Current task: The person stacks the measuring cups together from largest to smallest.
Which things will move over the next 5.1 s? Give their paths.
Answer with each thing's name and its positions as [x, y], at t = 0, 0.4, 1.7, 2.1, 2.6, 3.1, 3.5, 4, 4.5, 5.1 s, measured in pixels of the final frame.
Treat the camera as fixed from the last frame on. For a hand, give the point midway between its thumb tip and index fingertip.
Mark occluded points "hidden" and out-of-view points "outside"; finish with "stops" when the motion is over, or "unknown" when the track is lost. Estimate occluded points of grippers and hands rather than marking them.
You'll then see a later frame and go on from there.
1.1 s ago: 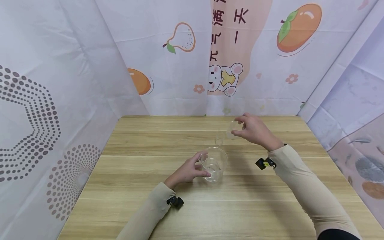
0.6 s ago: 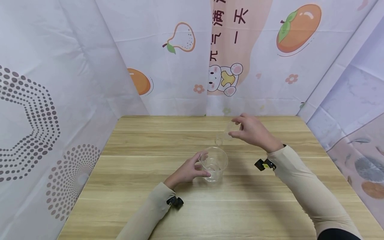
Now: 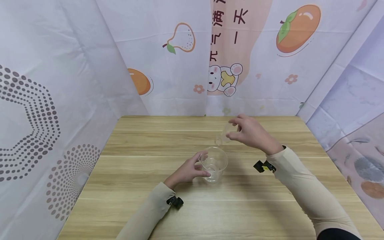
medium clear measuring cup: [229, 132] [226, 134] [219, 142] [217, 146] [216, 149] [214, 154] [213, 157] [212, 161] [211, 163] [211, 165]
right hand: [227, 130] [224, 133] [217, 142] [215, 145] [213, 148] [211, 153] [209, 157] [208, 160] stops

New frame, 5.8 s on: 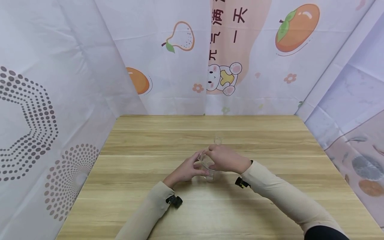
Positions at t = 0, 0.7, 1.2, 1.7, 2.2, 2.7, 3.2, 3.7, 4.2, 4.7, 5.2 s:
right hand: [207, 164] [206, 164] [207, 166] [207, 167] [208, 167] [204, 165] [204, 164] [206, 158] [208, 152] [210, 146] [214, 141]

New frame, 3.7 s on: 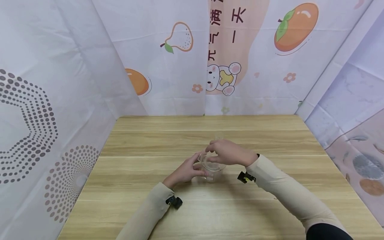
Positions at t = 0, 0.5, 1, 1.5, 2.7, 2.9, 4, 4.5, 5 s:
right hand: [206, 158] [207, 152] [210, 146] [213, 142] [215, 138] stops

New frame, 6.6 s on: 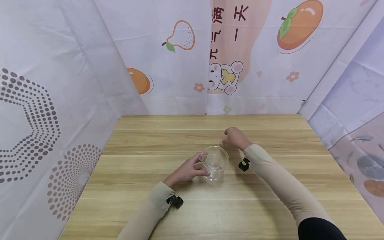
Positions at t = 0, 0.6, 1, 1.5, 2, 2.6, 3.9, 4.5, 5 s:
small clear measuring cup: [224, 139] [225, 138] [225, 137] [224, 135] [223, 133] [221, 131] [217, 134] [215, 140] [215, 145]
right hand: [224, 138] [224, 137] [223, 136] [222, 134] [220, 131] [220, 129] [215, 132] [213, 140] [213, 144]

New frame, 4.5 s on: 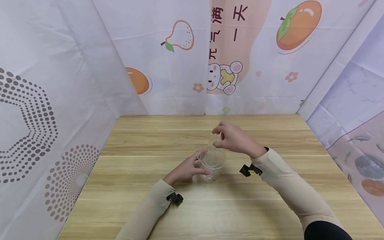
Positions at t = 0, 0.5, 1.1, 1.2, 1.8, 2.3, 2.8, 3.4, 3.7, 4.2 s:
small clear measuring cup: [215, 141] [214, 145] [213, 150] [214, 150] [212, 154] [211, 157] [210, 159] [209, 161] [209, 162] [208, 164]
right hand: [212, 140] [212, 144] [211, 149] [211, 149] [210, 153] [209, 156] [209, 159] [208, 161] [208, 162] [206, 163]

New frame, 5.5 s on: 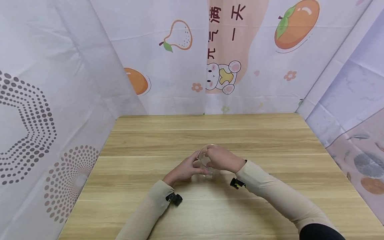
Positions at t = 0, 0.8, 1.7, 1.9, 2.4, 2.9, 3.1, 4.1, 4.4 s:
right hand: [204, 165] [202, 163] [201, 158] [203, 156] [209, 149] [216, 153] [217, 156] [213, 160] [212, 160]

